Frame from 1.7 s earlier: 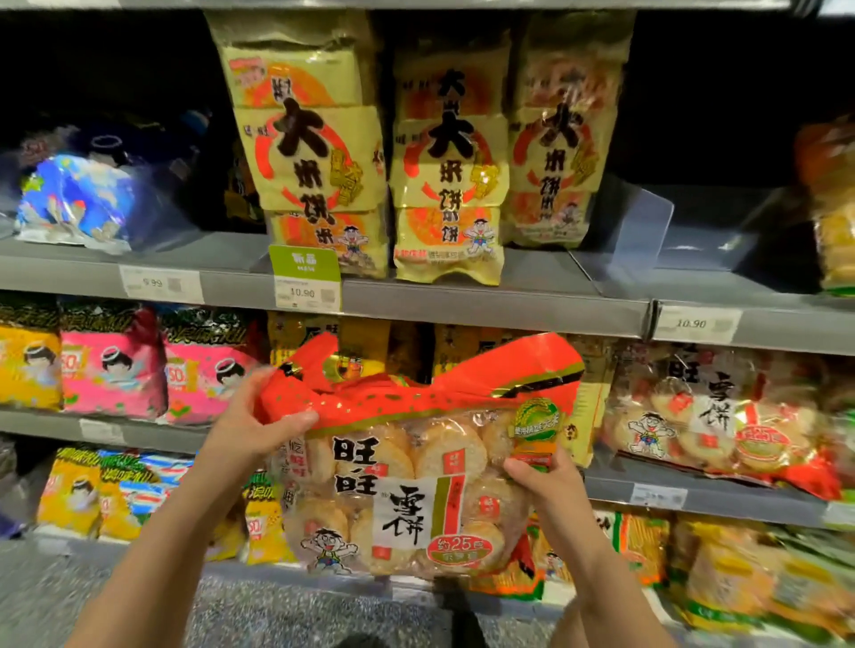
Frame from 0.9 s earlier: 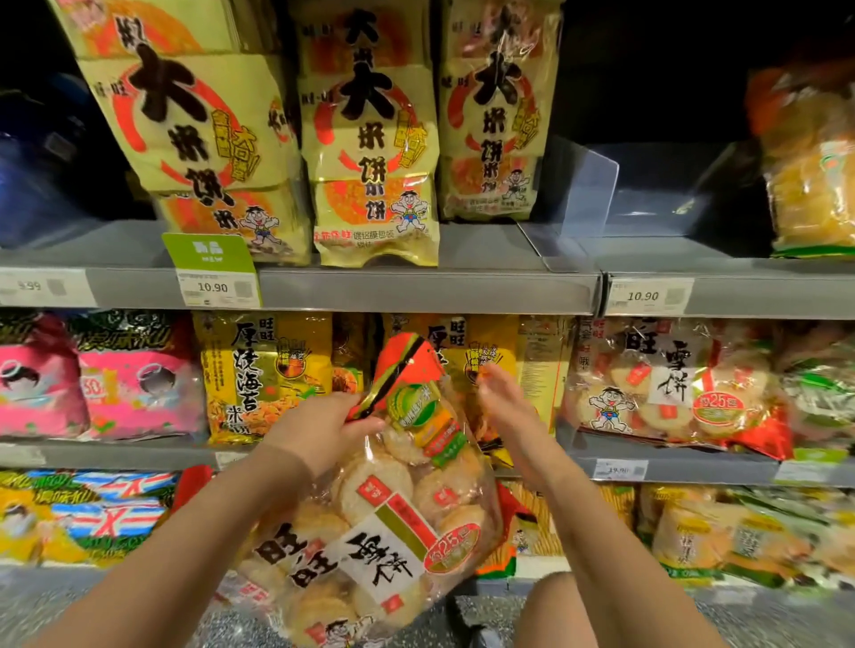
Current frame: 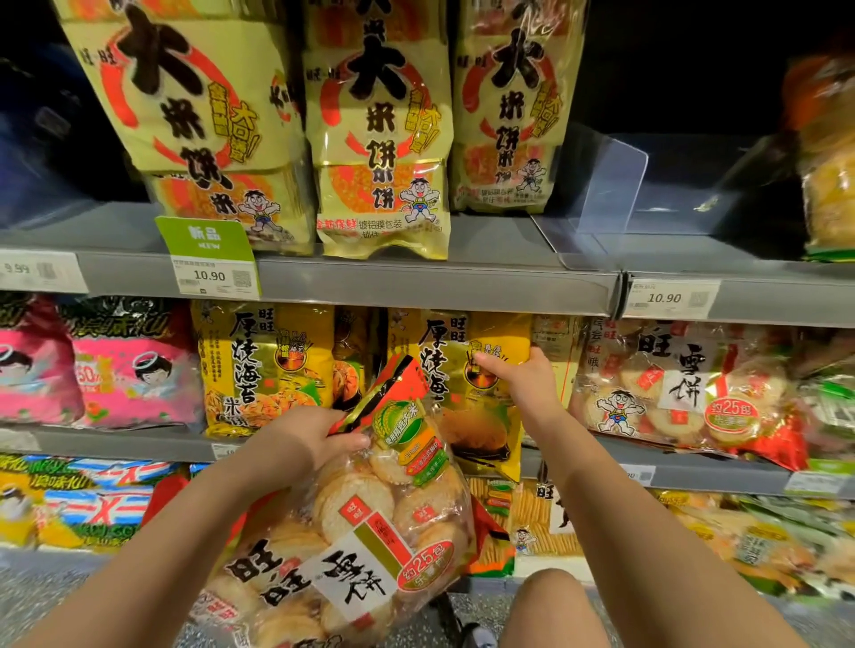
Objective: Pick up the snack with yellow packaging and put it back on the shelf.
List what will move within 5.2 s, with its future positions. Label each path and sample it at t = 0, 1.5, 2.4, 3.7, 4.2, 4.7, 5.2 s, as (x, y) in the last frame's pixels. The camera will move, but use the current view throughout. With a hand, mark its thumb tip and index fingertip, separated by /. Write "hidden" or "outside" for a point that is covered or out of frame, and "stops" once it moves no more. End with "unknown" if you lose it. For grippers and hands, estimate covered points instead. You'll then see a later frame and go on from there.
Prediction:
red and clear snow cracker bag: (341, 534) outside outside outside outside outside outside
golden yellow seaweed cracker bag: (461, 387) hidden outside outside outside outside outside
left hand: (371, 430)/(356, 435) outside outside outside outside outside outside
right hand: (470, 354)/(497, 351) (60, 232)/(117, 196) outside outside outside outside outside

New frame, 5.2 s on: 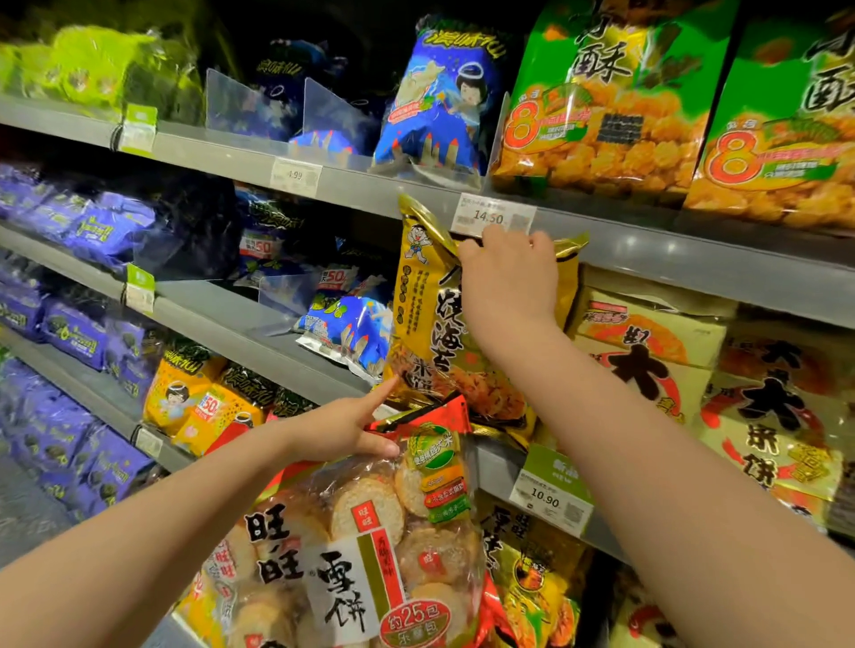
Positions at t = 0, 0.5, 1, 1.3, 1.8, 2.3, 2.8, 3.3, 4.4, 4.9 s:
red and clear snow cracker bag: (350, 554) (361, 536) (369, 523) (370, 510) (352, 506) (356, 507) (362, 515) (371, 517) (358, 505) (363, 509)
left hand: (405, 452)/(402, 371) (416, 446)/(422, 364) (422, 445)/(429, 368) (416, 438)/(424, 364) (401, 437)/(408, 354) (400, 432)/(398, 349) (409, 432)/(406, 353) (417, 431)/(410, 356) (400, 438)/(424, 383) (402, 431)/(429, 380)
right hand: (480, 255)/(470, 244) (439, 330)/(460, 264) (438, 325)/(458, 268) (421, 315)/(426, 275) (470, 306)/(508, 354) (487, 310)/(509, 364) (481, 329)/(553, 327) (466, 366)/(460, 319) (469, 382)/(449, 315) (452, 354)/(463, 325)

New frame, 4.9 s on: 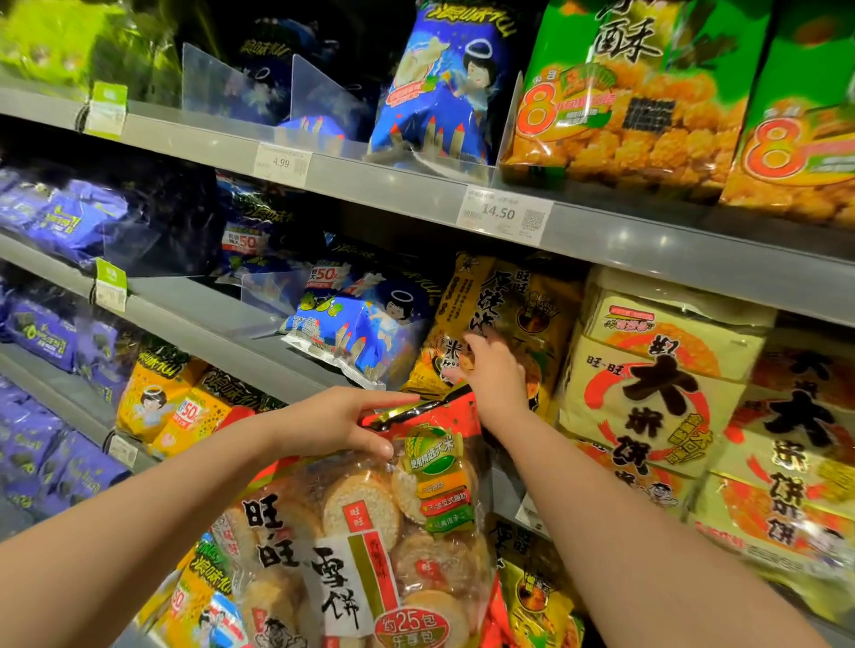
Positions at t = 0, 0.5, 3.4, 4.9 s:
red and clear snow cracker bag: (358, 541) outside outside outside
left hand: (403, 453)/(431, 391) (453, 522)/(419, 506) outside (825, 627)/(754, 640)
right hand: (453, 361)/(465, 328) (418, 546)/(444, 453) outside outside

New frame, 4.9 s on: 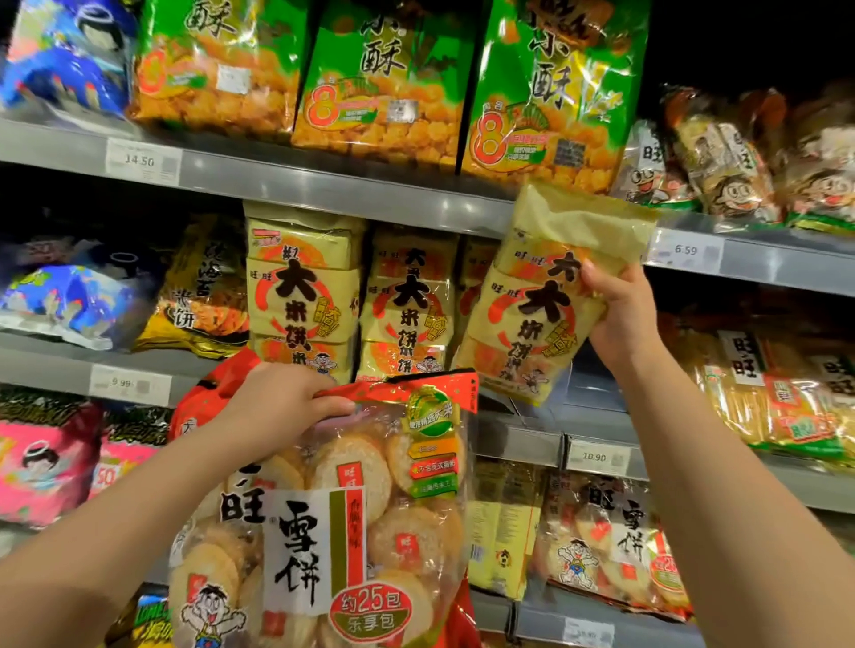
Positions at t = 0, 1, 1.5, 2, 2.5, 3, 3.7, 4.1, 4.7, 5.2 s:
red and clear snow cracker bag: (327, 521) (370, 466) (398, 439) (390, 465) (368, 501) (359, 557) (360, 627) (367, 601) (300, 642) outside
pale yellow rice cracker pack: (550, 294) (508, 320) (502, 308) (500, 312) (501, 320) stops
pale yellow rice cracker pack: (502, 528) (502, 528) (502, 528) (502, 528) (502, 528) (502, 528) (502, 528) (504, 522) (504, 571) outside
left hand: (359, 393)/(317, 412) (412, 359)/(390, 361) (438, 341)/(401, 354) (434, 372)/(401, 379) (416, 397)/(385, 409) (404, 445)/(378, 445) (398, 524)/(365, 532) (402, 509)/(373, 521) (358, 532)/(341, 515) (352, 519)/(355, 530)
right hand: (574, 270)/(588, 235) (530, 283)/(537, 289) (519, 273)/(561, 264) (539, 338)/(533, 304) (515, 366)/(488, 317) (517, 434)/(510, 419) (489, 490)/(529, 503) (502, 490)/(509, 502) (515, 526)/(523, 518) (411, 601)/(407, 564)

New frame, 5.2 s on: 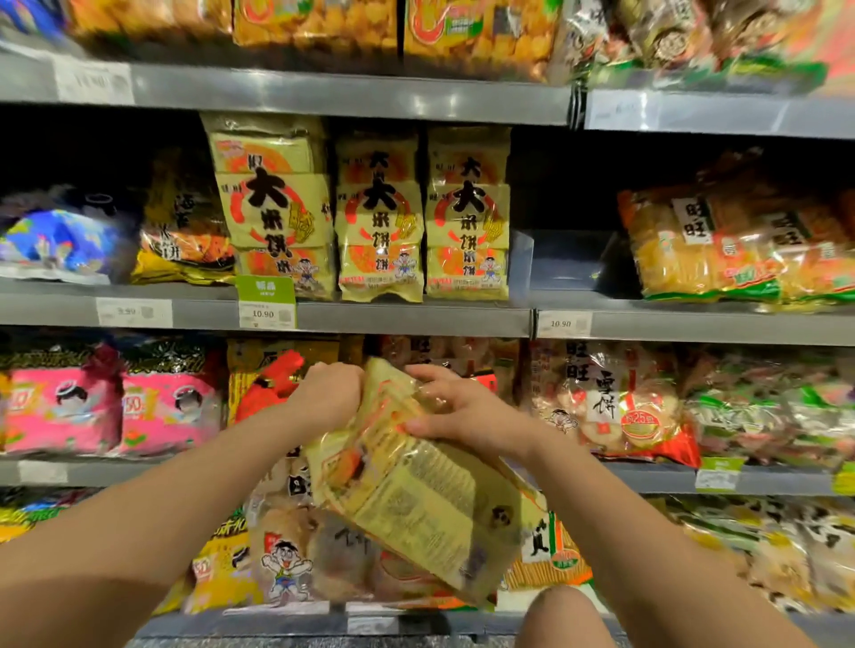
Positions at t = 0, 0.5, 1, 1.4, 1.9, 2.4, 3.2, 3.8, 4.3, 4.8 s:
red and clear snow cracker bag: (301, 514) (354, 508) (375, 468) (404, 404) (441, 382) (443, 390) (460, 386) (470, 419) (470, 420) (477, 424)
pale yellow rice cracker pack: (421, 481) (455, 428) (434, 402) (460, 372) (459, 370) (452, 371) (466, 373) (431, 377) stops
left hand: (351, 389)/(355, 399) (393, 389)/(391, 394) (371, 412)/(379, 369) (387, 482)/(378, 465) (410, 450)/(404, 445) (389, 435)/(385, 420) (444, 393)/(420, 376) (410, 374)/(399, 371) stops
right hand: (401, 424)/(397, 406) (420, 411)/(433, 402) (432, 405)/(454, 396) (478, 368)/(505, 370) (463, 383)/(489, 381) (457, 384)/(492, 388) (465, 380)/(468, 381) (489, 374)/(510, 389) (478, 392)/(504, 395) (480, 435)/(518, 384)

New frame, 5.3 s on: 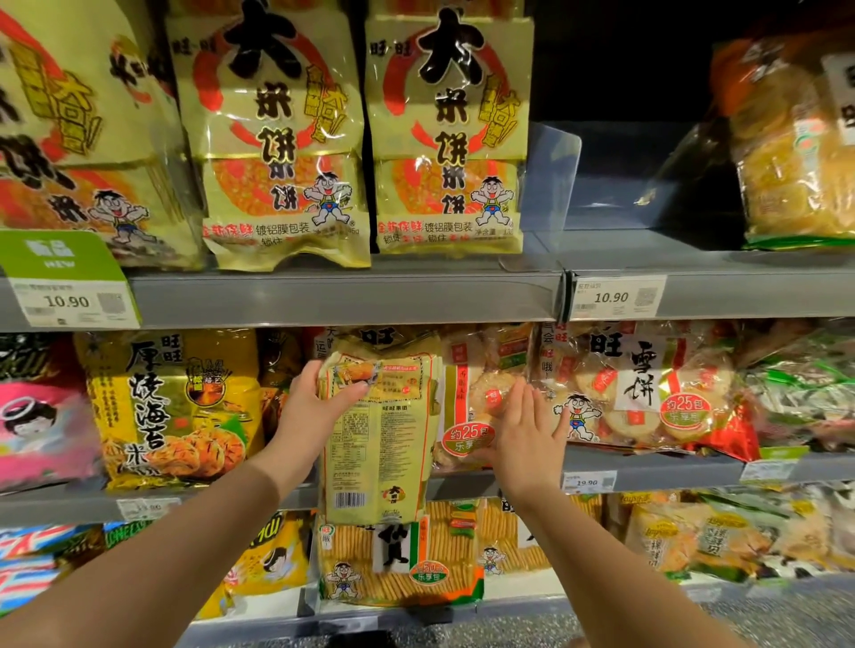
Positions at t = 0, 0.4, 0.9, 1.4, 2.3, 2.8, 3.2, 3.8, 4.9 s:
red and clear snow cracker bag: (461, 401) (473, 378) (426, 406) stops
pale yellow rice cracker pack: (381, 430) (383, 438) (350, 514) (287, 423) (341, 70) outside (468, 18) (493, 58) (489, 16)
left hand: (365, 382)/(352, 372) (361, 388)/(342, 368) (309, 430)/(278, 403) (130, 351)/(21, 250) (357, 210)/(293, 39) (340, 46)/outside (373, 89)/(326, 11) (433, 184)/(392, 119) outside
right hand: (474, 437)/(523, 373) (459, 402)/(488, 364) (353, 495)/(426, 383) (353, 257)/(407, 231) (333, 49)/outside outside (533, 53)/outside (493, 140)/outside outside

